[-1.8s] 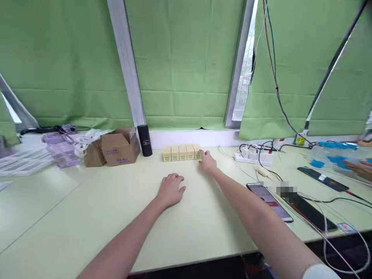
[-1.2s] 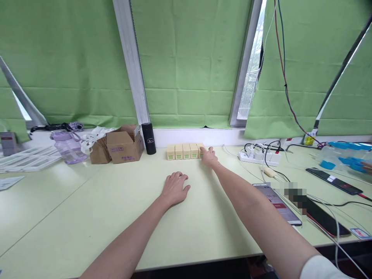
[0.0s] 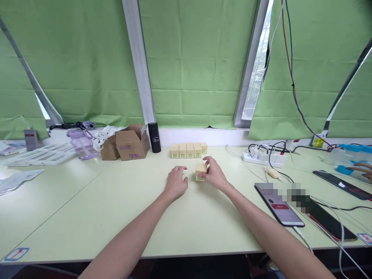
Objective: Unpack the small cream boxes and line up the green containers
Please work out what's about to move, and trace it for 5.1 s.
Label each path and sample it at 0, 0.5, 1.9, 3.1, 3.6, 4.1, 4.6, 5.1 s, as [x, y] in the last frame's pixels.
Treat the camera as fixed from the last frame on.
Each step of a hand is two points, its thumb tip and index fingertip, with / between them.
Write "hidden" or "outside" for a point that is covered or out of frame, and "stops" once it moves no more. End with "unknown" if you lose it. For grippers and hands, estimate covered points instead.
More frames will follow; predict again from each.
small cream cardboard box: [201, 172] [194, 179] [194, 175] [196, 170] stops
left hand: [185, 178]/[187, 170] [181, 180]/[187, 173] [193, 183]/[189, 169] [191, 176]/[195, 170] [191, 178]/[194, 167] [190, 178]/[193, 168] [189, 180]/[195, 165] [189, 180]/[194, 163]
right hand: [201, 175]/[202, 161] [200, 185]/[199, 171] [205, 173]/[203, 169] [200, 177]/[204, 166] [201, 174]/[205, 167] [210, 165]/[209, 163] [211, 173]/[205, 168] [208, 173]/[199, 167]

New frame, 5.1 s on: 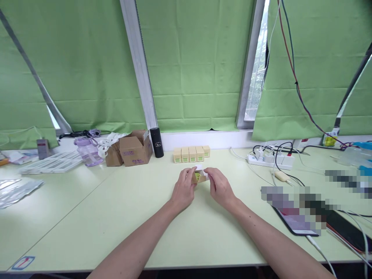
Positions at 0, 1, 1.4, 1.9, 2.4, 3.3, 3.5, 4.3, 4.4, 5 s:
small cream cardboard box: [199, 175] [197, 174] [198, 175] [198, 175] [196, 173] [192, 170] [191, 168] [197, 172] stops
small green container: [198, 177] [198, 176] [199, 176] [202, 176] [208, 173] [210, 178] [210, 178] hidden hidden hidden
left hand: [192, 184]/[197, 168] [192, 183]/[195, 167] [194, 184]/[197, 168] [195, 184]/[199, 169] [192, 181]/[194, 166] [189, 170]/[185, 166] [187, 169]/[186, 167] [191, 171]/[194, 167] [192, 173]/[193, 166] [200, 180]/[196, 165]
right hand: [211, 177]/[202, 171] [206, 182]/[203, 175] [205, 180]/[202, 175] [205, 175]/[206, 180] [214, 168]/[213, 171] [213, 172]/[211, 175] [212, 171]/[210, 168] [201, 178]/[198, 172] [201, 177]/[201, 170] [203, 175]/[203, 169]

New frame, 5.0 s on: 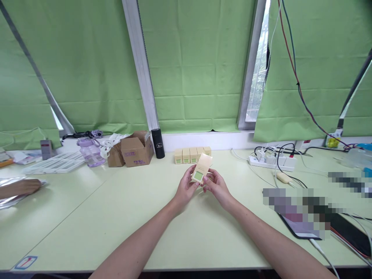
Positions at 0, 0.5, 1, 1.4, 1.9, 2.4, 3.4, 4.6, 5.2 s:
small cream cardboard box: [200, 171] [199, 172] [199, 173] [200, 173] [201, 172] [202, 170] [202, 171] [201, 173] [208, 177]
left hand: [201, 181]/[198, 166] [200, 181]/[197, 167] [200, 181]/[197, 168] [201, 183]/[197, 168] [201, 180]/[197, 169] [199, 180]/[197, 170] [201, 181]/[197, 170] [195, 176]/[193, 172] [195, 181]/[201, 182]
right hand: [204, 176]/[204, 170] [203, 177]/[204, 171] [202, 178]/[204, 172] [203, 177]/[204, 172] [205, 175]/[205, 171] [207, 173]/[206, 171] [206, 173]/[209, 173] [204, 177]/[201, 175] [213, 174]/[214, 167]

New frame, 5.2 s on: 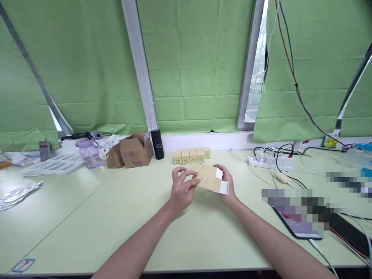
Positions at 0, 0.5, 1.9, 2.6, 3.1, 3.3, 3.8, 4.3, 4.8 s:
small cream cardboard box: [208, 177] [204, 171] [164, 173] stops
small green container: hidden [212, 181] [213, 180] [209, 172] [206, 174] [206, 174] [202, 174] [199, 179] [198, 180]
clear plastic wrapper: hidden hidden [212, 182] [207, 175] [206, 177] [206, 178] [204, 177] [201, 181] [199, 182]
left hand: [194, 181]/[200, 182] [191, 176]/[194, 174] [159, 170]/[158, 175] [194, 179]/[196, 173] [197, 182]/[198, 177] [196, 181]/[198, 176] [195, 175]/[197, 174] [193, 176]/[194, 176] [193, 177]/[192, 179]
right hand: [213, 175]/[214, 167] [208, 174]/[212, 169] [213, 187]/[213, 178] [211, 175]/[206, 170] [211, 174]/[206, 173] [211, 176]/[209, 172] [202, 181]/[211, 169] [199, 187]/[206, 172] [200, 189]/[204, 171]

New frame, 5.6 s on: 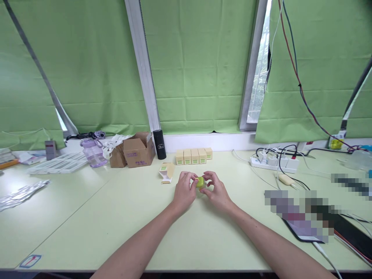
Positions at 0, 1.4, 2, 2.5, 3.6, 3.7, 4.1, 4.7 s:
small green container: [200, 182] [190, 179] [194, 182] [203, 178] [201, 181] [201, 182] [200, 182] [199, 178]
clear plastic wrapper: [202, 184] [223, 170] stops
small white jar: hidden [194, 178] [197, 181] hidden [204, 177] stops
left hand: [196, 179]/[197, 182] [189, 177]/[187, 179] [194, 182]/[193, 180] [193, 176]/[193, 179] [202, 182]/[200, 175] stops
right hand: [201, 189]/[203, 174] [225, 170]/[225, 158] [203, 183]/[195, 177] [208, 174]/[204, 177] [203, 179]/[203, 174] [203, 180]/[204, 174] [204, 182]/[202, 174] [203, 183]/[199, 175]

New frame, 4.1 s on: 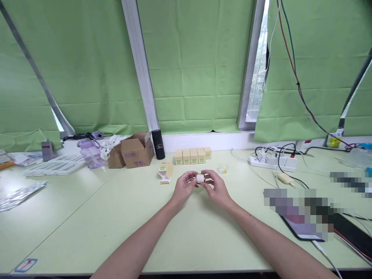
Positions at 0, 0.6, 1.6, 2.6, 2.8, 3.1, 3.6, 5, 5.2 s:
small green container: [199, 182] [198, 179] [196, 179] [197, 180] [198, 178] [198, 177] [193, 175] stops
small white jar: [200, 178] [202, 179] [200, 179] [202, 178] [203, 177] [203, 176] [213, 170] [212, 167] [211, 168]
left hand: [199, 178]/[198, 175] [199, 180]/[199, 175] [196, 180]/[200, 176] [203, 183]/[201, 176] [205, 180]/[201, 176] [204, 180]/[201, 176] [196, 176]/[192, 170] [193, 174]/[189, 169] [193, 174]/[189, 169]
right hand: [203, 183]/[201, 174] [202, 183]/[197, 175] [201, 182]/[197, 177] [201, 181]/[200, 178] [202, 178]/[201, 176] [201, 177]/[200, 177] [215, 168]/[211, 170] [217, 170]/[211, 163] [216, 171]/[210, 164]

